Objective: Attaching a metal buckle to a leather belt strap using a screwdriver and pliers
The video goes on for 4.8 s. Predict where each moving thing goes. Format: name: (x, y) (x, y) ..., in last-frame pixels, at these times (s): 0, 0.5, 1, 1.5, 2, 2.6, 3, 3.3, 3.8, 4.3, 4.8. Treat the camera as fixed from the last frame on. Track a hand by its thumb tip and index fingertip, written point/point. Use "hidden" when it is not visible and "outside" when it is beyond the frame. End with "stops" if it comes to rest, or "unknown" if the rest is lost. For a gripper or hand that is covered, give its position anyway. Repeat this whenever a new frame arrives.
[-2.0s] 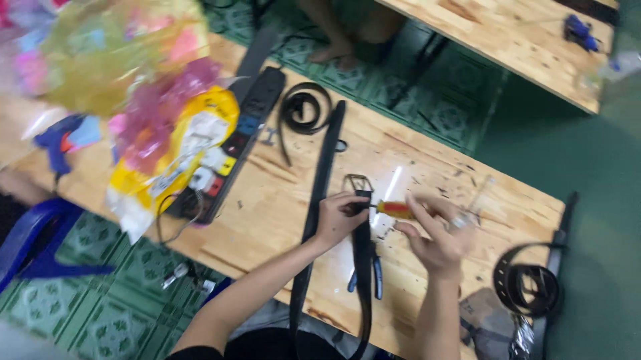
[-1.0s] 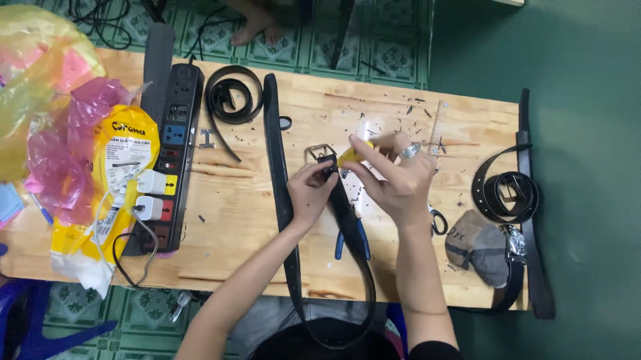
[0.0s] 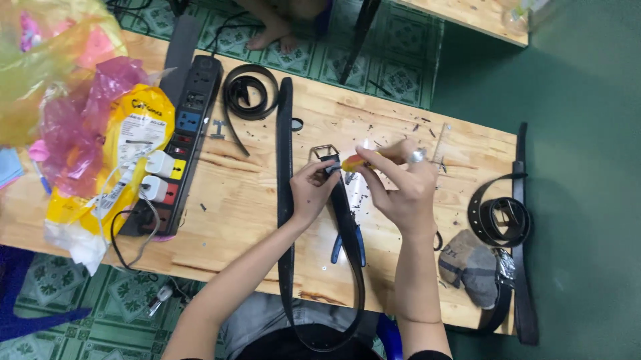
right hand: (358, 162)/(357, 148) (367, 151)/(363, 129) (362, 152)/(359, 133) (355, 157)/(363, 135) (368, 153)/(357, 136) (366, 150)/(358, 140) (370, 152)/(365, 140) (372, 153)/(361, 136) (364, 156)/(358, 144) (355, 159)/(360, 146) (356, 159)/(357, 138)

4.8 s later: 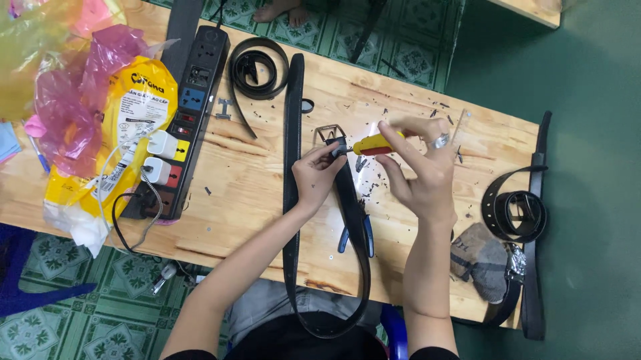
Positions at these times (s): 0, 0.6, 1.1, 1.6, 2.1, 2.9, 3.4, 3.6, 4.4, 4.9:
long black leather belt with metal buckle: (351, 210) (351, 210) (354, 209) (353, 212) (351, 210) (347, 213) (349, 212) (348, 214) (347, 213) (349, 223)
yellow and red screwdriver: (371, 146) (365, 145) (370, 149) (374, 150) (368, 152) (377, 161) (376, 157) (368, 160) (371, 158) (472, 222)
left hand: (343, 157)/(336, 140) (343, 156)/(335, 139) (347, 159)/(325, 137) (349, 162)/(349, 149) (348, 158)/(346, 149) (345, 161)/(346, 153) (347, 161)/(348, 153) (349, 162)/(348, 154) (343, 155)/(340, 148) (340, 162)/(343, 155)
right hand: (375, 148)/(379, 126) (371, 146)/(367, 126) (372, 146)/(372, 127) (394, 152)/(356, 137) (365, 150)/(366, 139) (378, 144)/(397, 150) (383, 151)/(383, 125) (374, 156)/(358, 136) (383, 138)/(400, 144) (531, 206)/(522, 192)

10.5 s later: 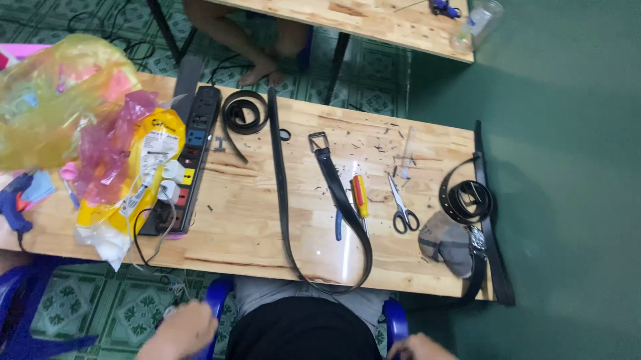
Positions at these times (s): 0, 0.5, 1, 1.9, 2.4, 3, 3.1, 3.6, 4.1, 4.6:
long black leather belt with metal buckle: (346, 208) (346, 208) (339, 209) (334, 219) (348, 220) (352, 219) stops
left hand: (214, 319)/(205, 330) (320, 176)/(324, 168) (338, 182)/(324, 150) (331, 181)/(331, 154) (338, 179)/(332, 155) (336, 171)/(333, 156) (335, 170)/(334, 158) (338, 172)/(340, 151) (338, 168)/(336, 146) (330, 160)/(335, 158)
right hand: outside (380, 207)/(391, 166) (344, 183)/(340, 178) (344, 178)/(353, 152) (343, 179)/(345, 158) (344, 177)/(350, 161) (346, 177)/(349, 162) (347, 180)/(347, 163) (345, 178)/(352, 162) (340, 182)/(347, 162)

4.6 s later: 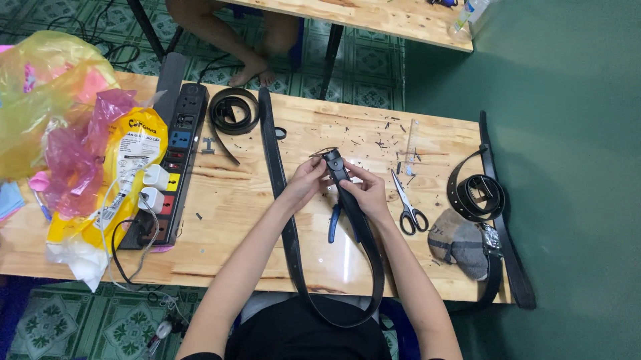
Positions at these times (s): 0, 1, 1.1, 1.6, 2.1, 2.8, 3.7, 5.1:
left hand: (328, 159)/(333, 158) (331, 176)/(328, 146) (328, 176)/(326, 144) (336, 178)/(321, 138) (324, 160)/(325, 147) (326, 162)/(330, 159) (340, 177)/(330, 149) (324, 159)/(320, 150)
right hand: (340, 183)/(346, 161) (343, 183)/(346, 170) (346, 181)/(349, 168) (352, 176)/(355, 163) (344, 184)/(346, 168) (334, 194)/(354, 192) (349, 175)/(365, 184) (346, 180)/(347, 165)

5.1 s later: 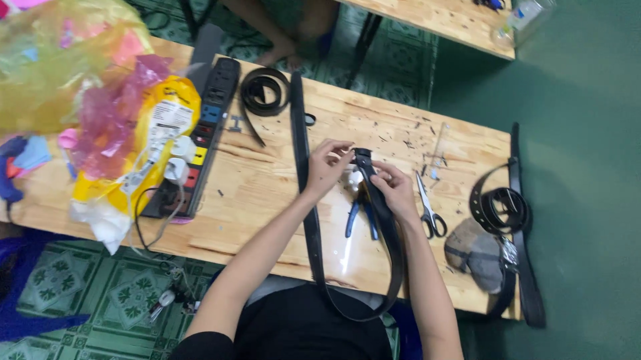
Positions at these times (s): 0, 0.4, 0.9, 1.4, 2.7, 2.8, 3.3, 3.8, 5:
left hand: (354, 152)/(352, 142) (356, 161)/(363, 151) (348, 158)/(360, 142) (359, 161)/(359, 146) (368, 172)/(373, 153) (367, 171)/(374, 152) (363, 171)/(371, 154) (360, 171)/(372, 154) (352, 157)/(356, 142)
right hand: (371, 176)/(374, 161) (366, 182)/(378, 162) (366, 183)/(374, 157) (369, 179)/(378, 155) (387, 169)/(395, 158) (387, 169)/(394, 159) (379, 170)/(390, 156) (380, 170)/(388, 157) (363, 181)/(375, 170)

